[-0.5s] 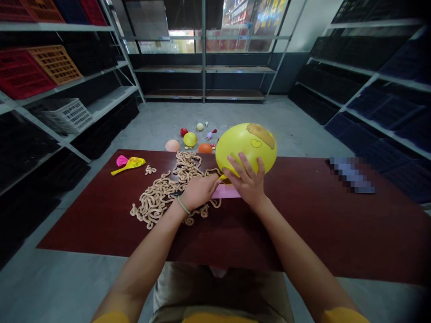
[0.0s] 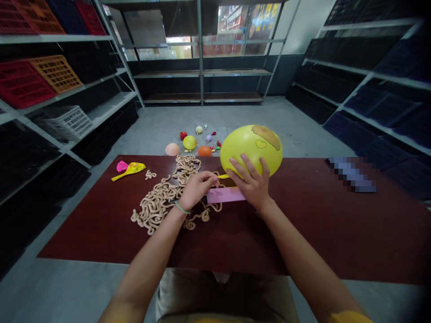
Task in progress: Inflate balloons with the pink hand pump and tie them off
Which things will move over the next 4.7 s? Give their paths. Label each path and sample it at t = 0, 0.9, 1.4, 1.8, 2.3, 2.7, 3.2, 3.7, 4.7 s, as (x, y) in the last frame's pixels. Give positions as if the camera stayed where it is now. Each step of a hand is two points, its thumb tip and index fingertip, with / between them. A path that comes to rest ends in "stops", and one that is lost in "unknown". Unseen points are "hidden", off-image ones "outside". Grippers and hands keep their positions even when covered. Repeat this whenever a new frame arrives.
inflated yellow balloon: (251, 153) (198, 133) (209, 141) (227, 153) (232, 156) (215, 146) (204, 142) (193, 140) (207, 148)
beige rope strand: (217, 178) (214, 178) (211, 176) (215, 170) (180, 138) (186, 167) (194, 173) (193, 174) (197, 175)
left hand: (219, 176)/(219, 185) (196, 166)/(198, 168) (197, 166)/(198, 168) (201, 169)/(202, 170) (203, 171)/(205, 172) (197, 167)/(197, 167) (192, 163)/(194, 166) (194, 165)/(195, 168) (199, 171)/(204, 162)
right hand: (234, 177)/(224, 172) (225, 175)/(223, 174) (230, 167)/(228, 168) (237, 143)/(235, 144) (203, 113)/(204, 114) (204, 152)/(205, 153) (208, 170)/(209, 171) (204, 161)/(207, 162) (211, 154)/(212, 154)

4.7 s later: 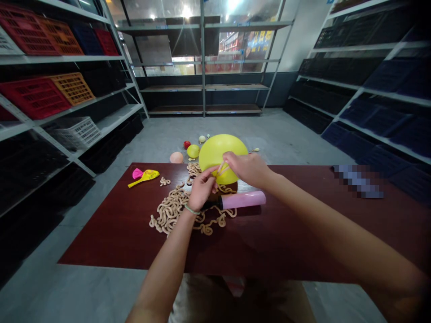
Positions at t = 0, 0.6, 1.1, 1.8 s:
inflated yellow balloon: (224, 155) (230, 162) (243, 164) (239, 162)
left hand: (217, 177)/(220, 169) (223, 175)/(223, 180) (228, 180)/(227, 188) (223, 176)/(226, 186)
right hand: (229, 161)/(228, 161) (226, 160)/(225, 160) (215, 166)/(214, 166) (223, 168)/(216, 167)

